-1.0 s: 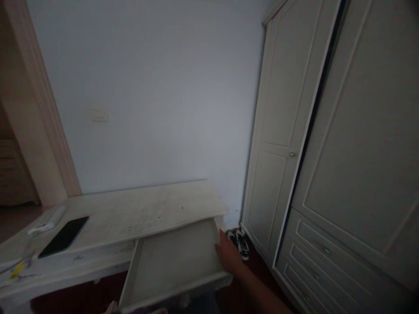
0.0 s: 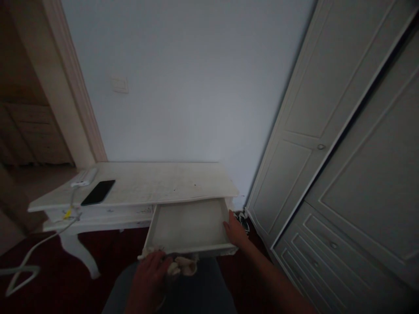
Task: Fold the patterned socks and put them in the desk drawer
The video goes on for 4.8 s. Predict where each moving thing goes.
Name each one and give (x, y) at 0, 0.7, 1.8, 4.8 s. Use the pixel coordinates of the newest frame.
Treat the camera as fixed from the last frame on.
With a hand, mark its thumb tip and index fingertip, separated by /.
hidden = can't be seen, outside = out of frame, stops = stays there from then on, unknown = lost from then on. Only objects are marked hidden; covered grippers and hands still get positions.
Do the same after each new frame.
brown patterned sock bundle with cream trim: (179, 265) (226, 259) hidden hidden
left hand: (159, 276)/(172, 260) (229, 263)/(226, 249) unknown

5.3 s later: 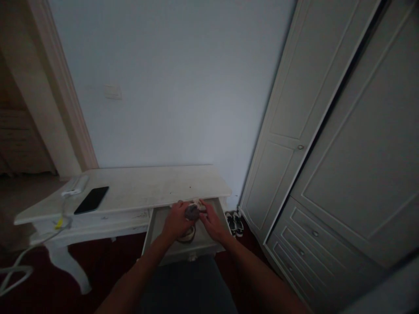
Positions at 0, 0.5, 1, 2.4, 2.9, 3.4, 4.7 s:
brown patterned sock bundle with cream trim: (191, 219) (180, 218) (188, 211) (200, 215) (175, 236) (196, 218) (199, 230)
left hand: (192, 222)/(192, 209) (168, 229)/(174, 220) (169, 232)/(174, 222) (171, 220)/(175, 221) (175, 216)/(177, 216) (175, 220)/(174, 226) (176, 223)/(174, 231)
right hand: (199, 215)/(200, 200) (174, 244)/(176, 216) (190, 216)/(192, 203) (198, 214)/(198, 203) (176, 248)/(169, 233) (194, 214)/(193, 206) (198, 237)/(195, 225)

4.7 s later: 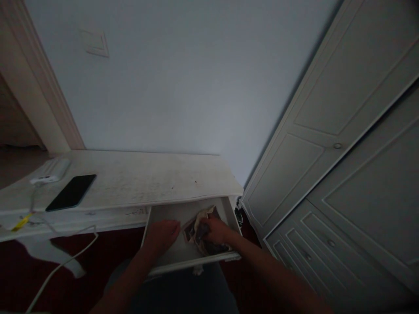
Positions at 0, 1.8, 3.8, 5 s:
brown patterned sock bundle with cream trim: (204, 231) (178, 217) (203, 219) (186, 237)
left hand: (178, 224)/(175, 232) (175, 223)/(173, 231) (208, 212)/(210, 203) (183, 231)/(199, 221)
right hand: (202, 239)/(199, 224) (175, 216)/(174, 203) (199, 267)/(212, 254) (200, 263)/(213, 251)

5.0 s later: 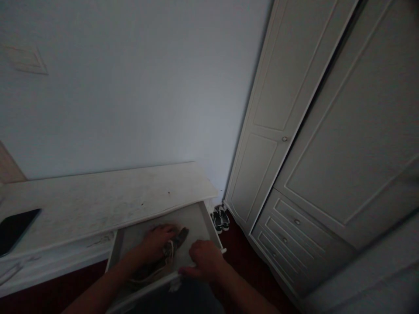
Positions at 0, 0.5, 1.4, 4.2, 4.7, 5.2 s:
brown patterned sock bundle with cream trim: (164, 254) (136, 268) (192, 240) (220, 247) (208, 260) (145, 272)
left hand: (158, 249)/(177, 233) (129, 265)/(152, 246) (191, 234)/(201, 218) (216, 233)/(217, 225) (199, 255)/(201, 251) (118, 285)/(139, 265)
right hand: (177, 278)/(193, 261) (177, 274)/(193, 262) (177, 291)/(189, 264) (218, 264)/(220, 246) (216, 262)/(217, 250) (218, 261)/(222, 248)

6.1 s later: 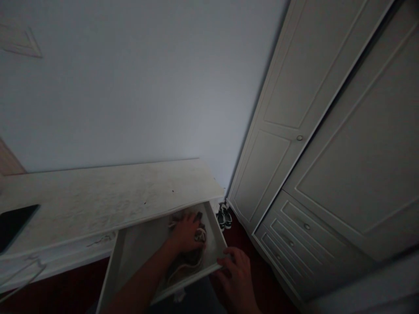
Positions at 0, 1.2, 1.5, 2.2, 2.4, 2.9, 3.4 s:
brown patterned sock bundle with cream trim: (190, 246) (195, 252) (162, 266) (192, 243) (199, 252) (154, 265) (177, 251)
left hand: (200, 246)/(200, 221) (204, 252)/(205, 233) (168, 266)/(176, 245) (200, 229)/(200, 217) (208, 247)/(208, 231) (163, 254)/(167, 237) (185, 235)/(185, 222)

